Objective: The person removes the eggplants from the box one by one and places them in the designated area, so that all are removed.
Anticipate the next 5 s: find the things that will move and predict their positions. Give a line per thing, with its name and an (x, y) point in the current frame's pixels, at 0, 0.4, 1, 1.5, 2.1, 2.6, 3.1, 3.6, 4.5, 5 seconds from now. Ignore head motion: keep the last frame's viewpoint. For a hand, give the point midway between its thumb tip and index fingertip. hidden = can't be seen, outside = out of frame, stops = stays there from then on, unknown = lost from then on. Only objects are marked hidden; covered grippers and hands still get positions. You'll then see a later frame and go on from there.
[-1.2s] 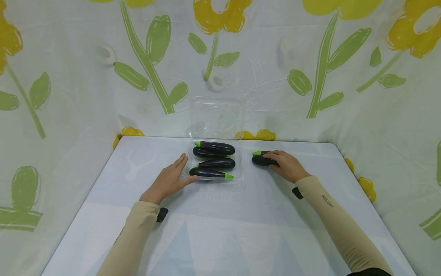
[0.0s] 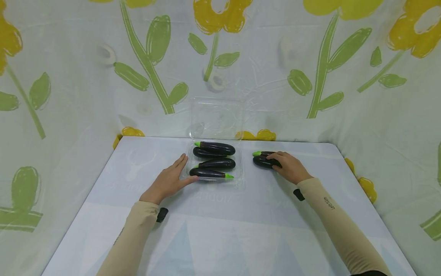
right hand: (270, 163) (269, 161) (262, 157) (252, 152) (240, 146) (233, 143) (224, 141) (218, 144) (217, 147) (217, 149)

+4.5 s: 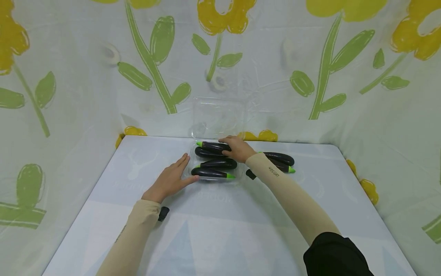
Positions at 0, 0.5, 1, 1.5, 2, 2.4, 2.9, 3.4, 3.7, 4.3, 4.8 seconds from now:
dark purple eggplant with green stem: (218, 146) (218, 147) (218, 148) (218, 148) (219, 148) (218, 147) (220, 145) (223, 145) (224, 143) (232, 146) (243, 148)

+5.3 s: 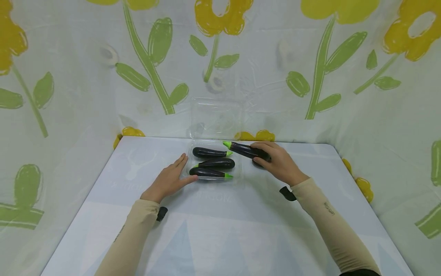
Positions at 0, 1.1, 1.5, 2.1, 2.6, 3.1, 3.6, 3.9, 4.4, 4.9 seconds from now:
dark purple eggplant with green stem: (249, 151) (265, 163) (267, 168) (269, 169) (272, 170) stops
right hand: (251, 154) (268, 166) (271, 169) (274, 172) (276, 173) (276, 174) (276, 174) (276, 174) (276, 174) (271, 169)

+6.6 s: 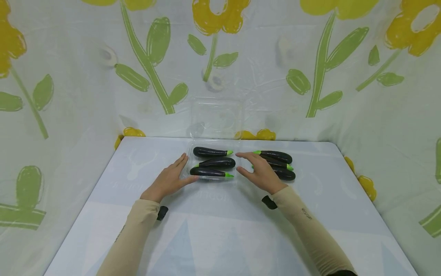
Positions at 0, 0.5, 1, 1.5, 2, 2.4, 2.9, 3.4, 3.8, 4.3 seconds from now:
right hand: (235, 162) (222, 161) (211, 165) (206, 166) (202, 169) stops

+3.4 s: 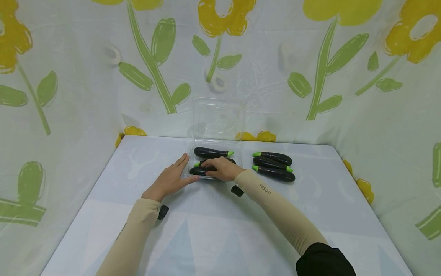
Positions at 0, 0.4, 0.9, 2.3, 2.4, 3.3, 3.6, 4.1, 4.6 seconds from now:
dark purple eggplant with green stem: (209, 172) (210, 171) (209, 169) (215, 165) (217, 165) (228, 164) (237, 163) (252, 165) (264, 171)
right hand: (202, 171) (201, 170) (201, 168) (208, 165) (209, 165) (224, 164) (232, 165) (246, 165) (258, 170)

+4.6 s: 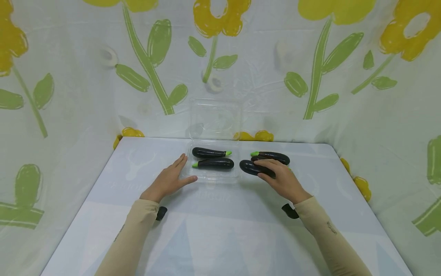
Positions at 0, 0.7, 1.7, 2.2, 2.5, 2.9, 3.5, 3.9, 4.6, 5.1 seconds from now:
dark purple eggplant with green stem: (261, 170) (269, 174) (271, 177) stops
right hand: (255, 170) (263, 174) (264, 176) (264, 177) (264, 179) (265, 179) (265, 179) (266, 175) (267, 169) (260, 165)

